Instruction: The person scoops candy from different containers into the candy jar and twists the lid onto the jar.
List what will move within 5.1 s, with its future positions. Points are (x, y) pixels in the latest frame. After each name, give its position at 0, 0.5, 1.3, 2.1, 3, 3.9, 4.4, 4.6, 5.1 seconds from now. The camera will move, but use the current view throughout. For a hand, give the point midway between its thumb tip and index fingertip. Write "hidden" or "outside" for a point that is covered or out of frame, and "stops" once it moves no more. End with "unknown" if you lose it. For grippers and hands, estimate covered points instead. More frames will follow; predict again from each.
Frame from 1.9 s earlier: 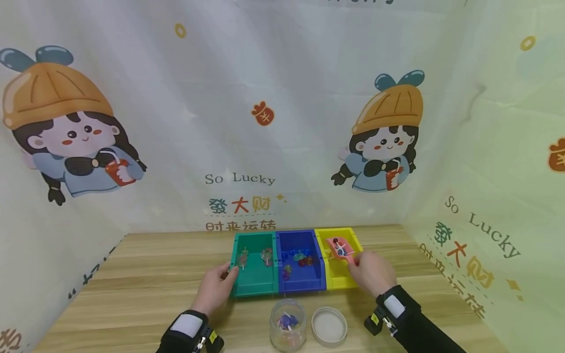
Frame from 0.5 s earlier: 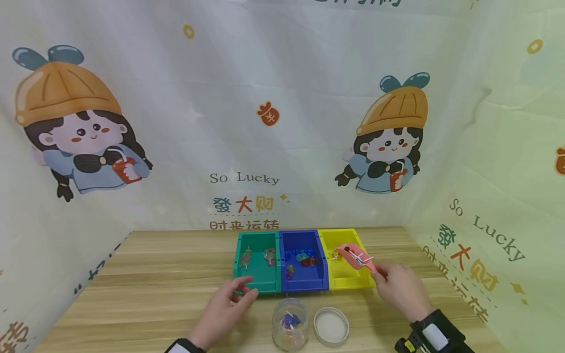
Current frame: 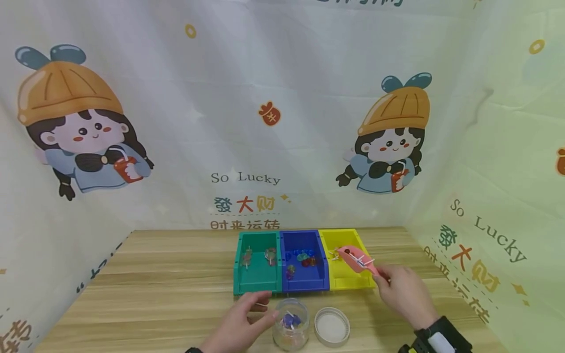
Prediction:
pink plastic scoop: (356, 260) (355, 261) (352, 261) (341, 260) (316, 283) (317, 299) (317, 292) (318, 290) (322, 279)
bunch of red and blue lollipops: (356, 258) (356, 259) (353, 259) (341, 258) (316, 283) (292, 313) (291, 320) stops
left hand: (269, 293) (283, 307) (285, 307) (286, 307) (286, 308) (287, 307) (287, 307) (285, 305) (258, 279)
right hand: (360, 267) (359, 271) (358, 270) (350, 265) (330, 279) (325, 289) (328, 285) (329, 283) (333, 278)

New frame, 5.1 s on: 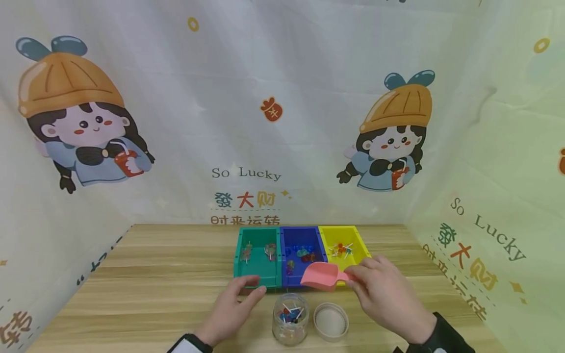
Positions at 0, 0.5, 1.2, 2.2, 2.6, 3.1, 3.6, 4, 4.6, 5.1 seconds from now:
pink plastic scoop: (321, 276) (320, 269) (303, 257) (261, 269) (253, 269) (251, 253) (251, 252) (252, 250) (253, 244) (256, 240)
bunch of pale orange lollipops: (247, 253) (247, 253) (247, 253) (247, 253) (247, 253) (249, 250) (250, 249) (252, 247) (253, 242) (257, 238)
left hand: (258, 274) (238, 260) (231, 250) (239, 262) stops
right hand: (332, 274) (330, 267) (311, 256) (270, 258) (256, 254) stops

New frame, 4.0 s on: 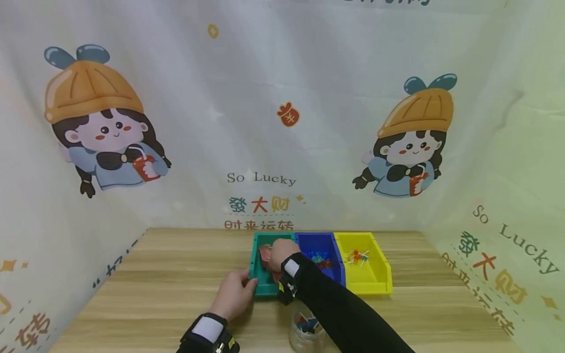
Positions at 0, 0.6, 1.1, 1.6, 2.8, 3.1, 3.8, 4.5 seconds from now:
pink plastic scoop: (266, 255) (267, 249) (270, 245) (276, 239) (315, 254) (323, 264) (349, 282) (352, 302)
bunch of pale orange lollipops: (266, 252) (267, 247) (271, 243) (277, 238) (311, 250) (320, 260) (345, 278) (348, 297)
left hand: (254, 269) (254, 268) (254, 270) (253, 271) (250, 266) (251, 266) (269, 278) (300, 311)
right hand: (267, 259) (268, 257) (270, 256) (278, 253) (321, 267) (332, 275) (358, 292) (361, 306)

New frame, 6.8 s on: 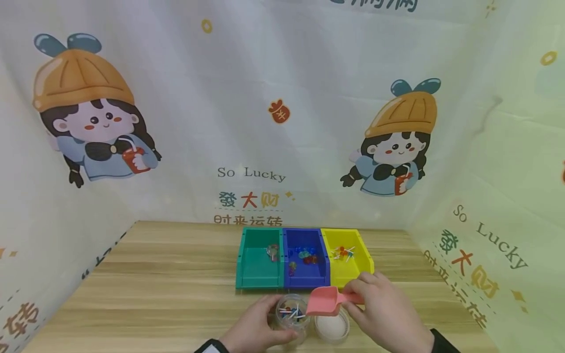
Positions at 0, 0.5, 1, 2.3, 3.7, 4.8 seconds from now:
pink plastic scoop: (324, 301) (325, 300) (326, 287) (328, 260) (307, 264) (299, 256)
left hand: (288, 305) (286, 302) (271, 274) (235, 247) stops
right hand: (332, 295) (333, 293) (335, 282) (334, 257) (305, 259) (298, 252)

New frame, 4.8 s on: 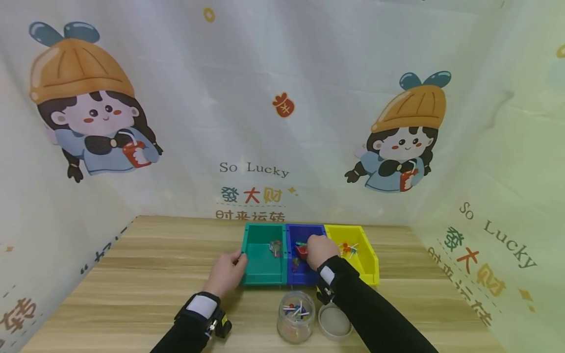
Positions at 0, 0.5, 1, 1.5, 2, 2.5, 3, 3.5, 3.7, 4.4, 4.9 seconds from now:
pink plastic scoop: (302, 253) (300, 253) (298, 252) (299, 250) (300, 246) (310, 233) (314, 233) (321, 231) (323, 231) (332, 241) (333, 255)
bunch of colorful translucent candies: (301, 248) (300, 248) (299, 248) (299, 246) (300, 241) (309, 235) (313, 234) (320, 233) (322, 233) (332, 243) (332, 256)
left hand: (242, 244) (242, 246) (243, 245) (243, 247) (242, 245) (242, 246) (238, 244) (248, 243) (253, 246) (272, 272) (285, 292)
right hand: (301, 249) (301, 248) (301, 251) (300, 250) (301, 249) (305, 244) (311, 245) (322, 244) (326, 246) (337, 254) (340, 268)

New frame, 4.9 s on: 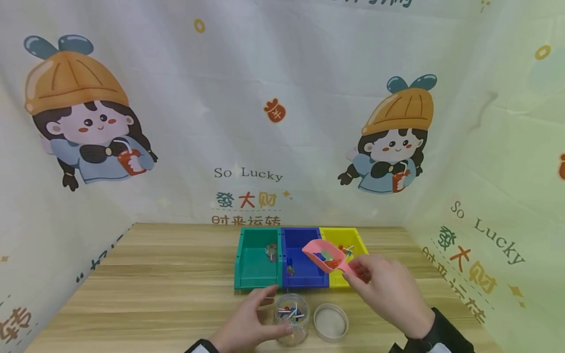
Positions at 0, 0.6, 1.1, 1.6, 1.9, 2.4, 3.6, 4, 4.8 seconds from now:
pink plastic scoop: (326, 256) (326, 275) (319, 289) (321, 301) (322, 300) (323, 301) (325, 302) (326, 298) (334, 276)
bunch of colorful translucent candies: (326, 258) (326, 277) (321, 292) (310, 306) (293, 310) stops
left hand: (280, 294) (287, 301) (287, 302) (286, 303) (286, 303) (286, 303) (285, 299) (278, 283) (245, 251)
right hand: (333, 269) (336, 283) (332, 289) (327, 293) (326, 291) (328, 292) (332, 293) (332, 290) (341, 273)

